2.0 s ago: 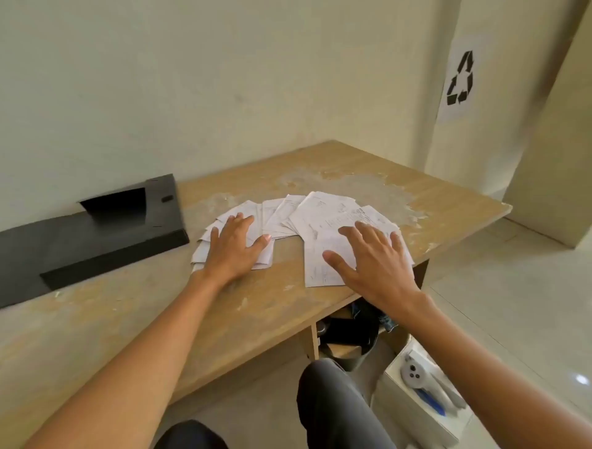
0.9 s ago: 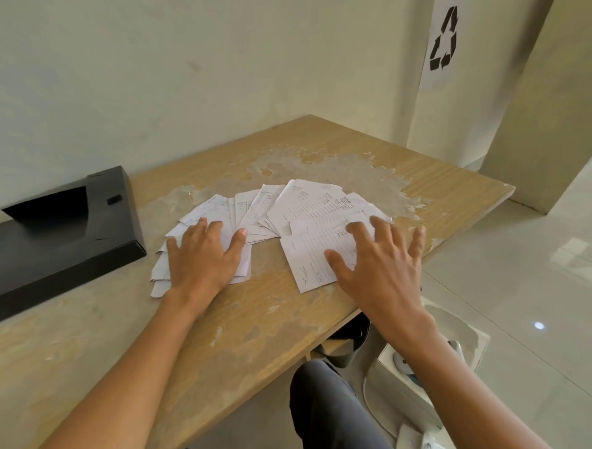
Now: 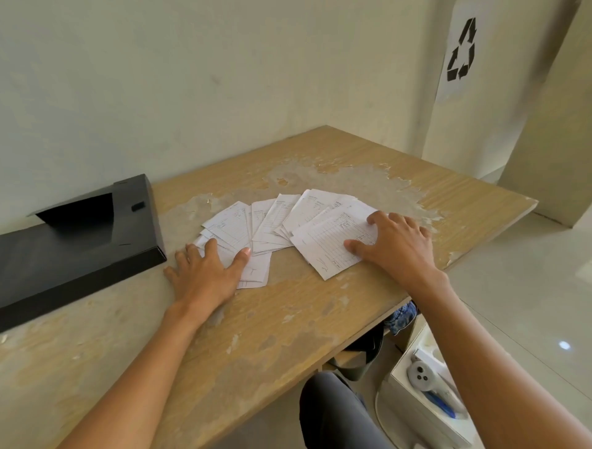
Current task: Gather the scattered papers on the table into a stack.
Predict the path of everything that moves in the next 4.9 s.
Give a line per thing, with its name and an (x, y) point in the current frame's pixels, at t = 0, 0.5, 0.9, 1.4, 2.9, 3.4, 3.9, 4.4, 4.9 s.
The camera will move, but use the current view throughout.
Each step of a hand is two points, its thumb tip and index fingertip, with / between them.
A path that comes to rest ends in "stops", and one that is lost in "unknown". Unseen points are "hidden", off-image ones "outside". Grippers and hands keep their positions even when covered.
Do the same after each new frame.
stack of white papers: (289, 227) (285, 226) (284, 226) (277, 229) (273, 229) (273, 230) (273, 229) (275, 226) (276, 223)
left hand: (245, 249)/(210, 238) (246, 246)/(215, 233) (259, 246)/(222, 229) (242, 252)/(187, 247) (212, 232)/(155, 250) (233, 239)/(227, 232) (248, 230)/(232, 222) (259, 228)/(243, 218) (275, 224)/(264, 213)
right hand: (344, 241)/(369, 219) (340, 221)/(349, 206) (323, 216)/(338, 201) (315, 214)/(338, 198) (319, 198)/(343, 197) (316, 215)/(342, 208) (306, 210)/(332, 193) (313, 207)/(330, 190) (304, 213)/(315, 202)

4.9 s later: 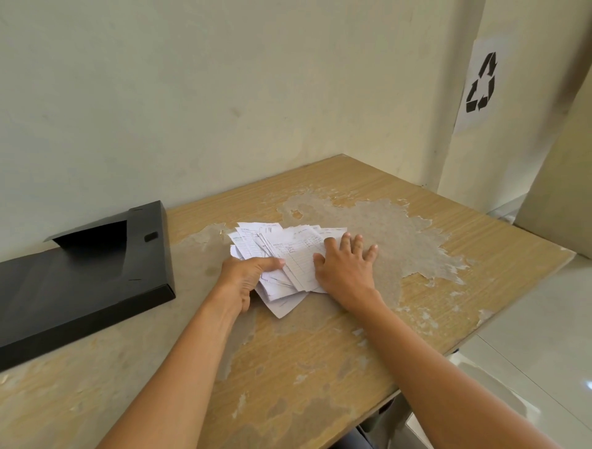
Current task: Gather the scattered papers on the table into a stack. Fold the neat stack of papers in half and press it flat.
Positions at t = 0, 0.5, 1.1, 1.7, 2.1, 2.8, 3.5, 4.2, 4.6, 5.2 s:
stack of white papers: (289, 259) (281, 248) (274, 225) (266, 225) (266, 227) (267, 243) (274, 248) (275, 255) (272, 255) (266, 239)
left hand: (288, 266)/(277, 252) (286, 267)/(278, 252) (277, 252)/(270, 225) (266, 243)/(261, 212) (265, 239)/(261, 208) (271, 227)/(264, 206) (274, 227)/(261, 206) (263, 218)/(248, 200) (262, 226)/(241, 212) (254, 220)/(255, 214)
right hand: (319, 252)/(330, 240) (309, 237)/(341, 218) (297, 224)/(297, 207) (290, 223)/(286, 214) (284, 230)/(284, 214) (279, 231)/(293, 188) (279, 219)/(267, 169) (281, 243)/(291, 208) (282, 255)/(284, 233) (279, 219)/(287, 189)

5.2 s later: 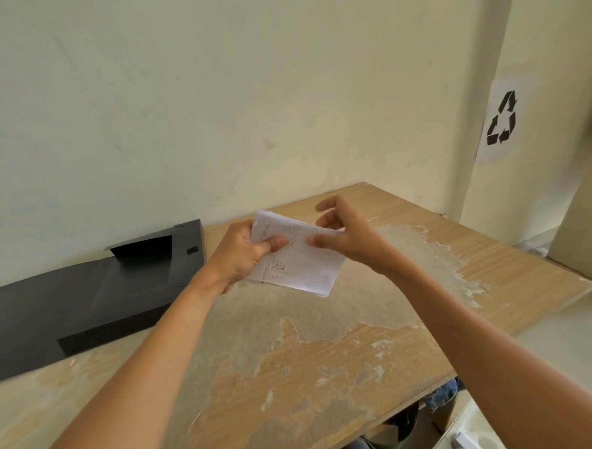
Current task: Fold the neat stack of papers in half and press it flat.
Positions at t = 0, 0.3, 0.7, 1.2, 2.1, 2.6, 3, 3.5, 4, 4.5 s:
stack of white papers: (296, 255) (291, 254) (292, 275) (293, 281) (292, 284) (289, 281) (291, 281) (289, 281) (290, 281) (279, 274)
left hand: (287, 238)/(288, 233) (279, 256)/(273, 246) (276, 256)/(263, 235) (278, 271)/(267, 252) (277, 277)/(261, 264) (274, 276)/(256, 264) (273, 271)/(264, 250) (273, 277)/(245, 250) (275, 284)/(262, 265) (251, 274)/(242, 264)
right hand: (308, 238)/(315, 212) (313, 250)/(309, 236) (308, 252)/(304, 222) (311, 262)/(306, 237) (307, 271)/(313, 258) (310, 262)/(305, 240) (314, 263)/(310, 244) (308, 280)/(305, 261) (308, 282)/(304, 269) (303, 276)/(302, 279)

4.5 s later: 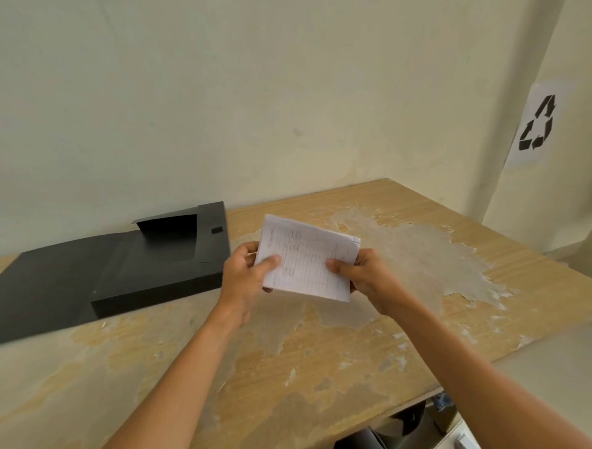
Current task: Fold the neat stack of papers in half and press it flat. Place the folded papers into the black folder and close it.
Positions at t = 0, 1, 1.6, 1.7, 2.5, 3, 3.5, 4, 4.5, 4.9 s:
stack of white papers: (306, 258) (147, 239) (169, 246) (175, 246) (185, 248) stops
black box folder: (155, 259) (155, 259) (155, 259) (155, 259) (155, 259) (155, 259) (155, 259) (137, 263) (133, 258) (158, 240)
left hand: (278, 257)/(270, 246) (131, 229)/(137, 226) (163, 241)/(165, 239) (171, 241)/(172, 239) (197, 240)/(181, 251) (106, 250)/(101, 262) outside outside (34, 220)/(18, 198) (155, 233)/(160, 216)
right hand: (328, 263)/(327, 267) (194, 276)/(214, 240) (195, 276)/(211, 246) (195, 276)/(212, 246) (194, 275)/(212, 247) (191, 282)/(205, 252) (198, 275)/(201, 255) (198, 275)/(200, 255) (196, 276)/(202, 252) (201, 276)/(234, 238)

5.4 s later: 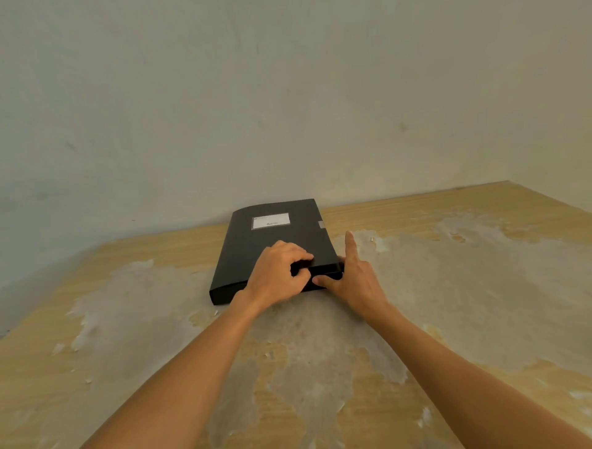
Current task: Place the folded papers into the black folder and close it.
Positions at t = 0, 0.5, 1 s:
left hand: (306, 268)/(312, 257) (314, 237)/(318, 225) (320, 233)/(322, 227)
right hand: (314, 278)/(349, 229) (315, 278)/(326, 246) (315, 278)/(326, 246)

